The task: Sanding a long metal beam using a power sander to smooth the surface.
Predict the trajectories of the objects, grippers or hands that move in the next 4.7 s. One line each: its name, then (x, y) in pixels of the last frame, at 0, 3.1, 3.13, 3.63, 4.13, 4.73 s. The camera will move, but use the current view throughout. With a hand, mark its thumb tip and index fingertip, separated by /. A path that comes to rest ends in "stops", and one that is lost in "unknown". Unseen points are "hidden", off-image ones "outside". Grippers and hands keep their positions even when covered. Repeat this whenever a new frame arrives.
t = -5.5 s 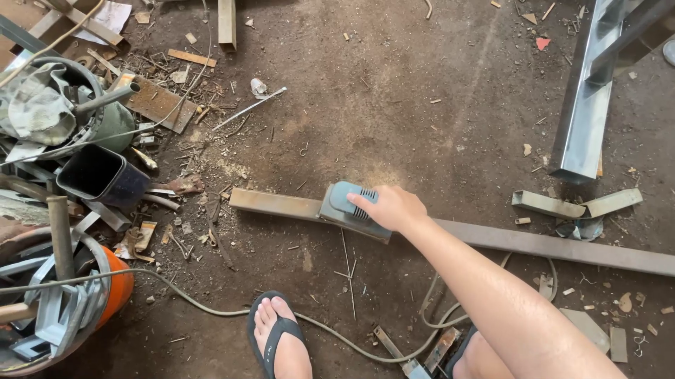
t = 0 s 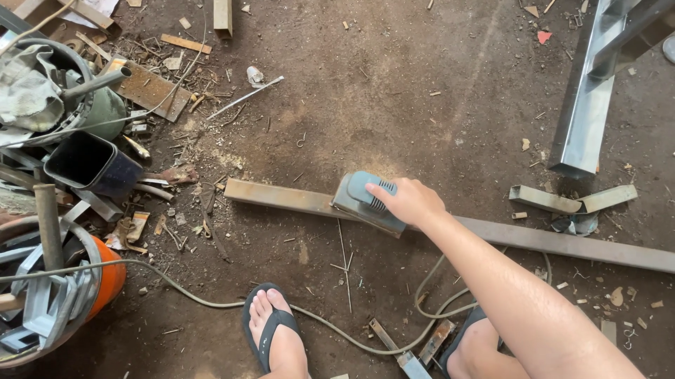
blue-gray power sander: (368, 202) (377, 211) (379, 210) (380, 210) (384, 208) (384, 205)
right hand: (368, 185)/(388, 190) (381, 195)/(398, 196) (382, 195)/(399, 196) (384, 194)/(402, 196) stops

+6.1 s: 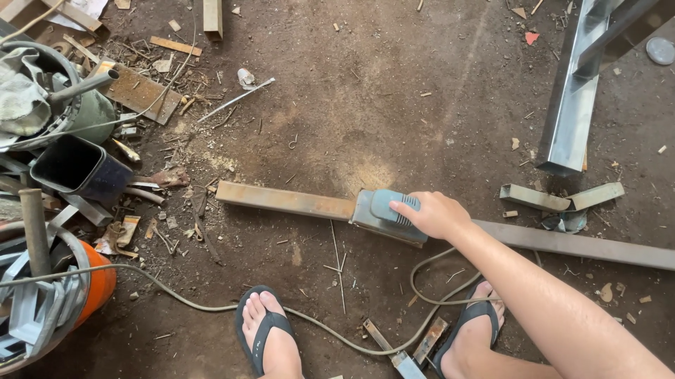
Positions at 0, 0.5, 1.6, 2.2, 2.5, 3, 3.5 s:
blue-gray power sander: (389, 215) (381, 215) (371, 214) (371, 214) (385, 206) (394, 213) (393, 216)
right hand: (394, 201)/(410, 199) (385, 203)/(400, 199) (375, 202)/(391, 198) (374, 200)/(391, 197) (389, 190)/(405, 190) (400, 197)/(415, 196) (399, 203)/(413, 200)

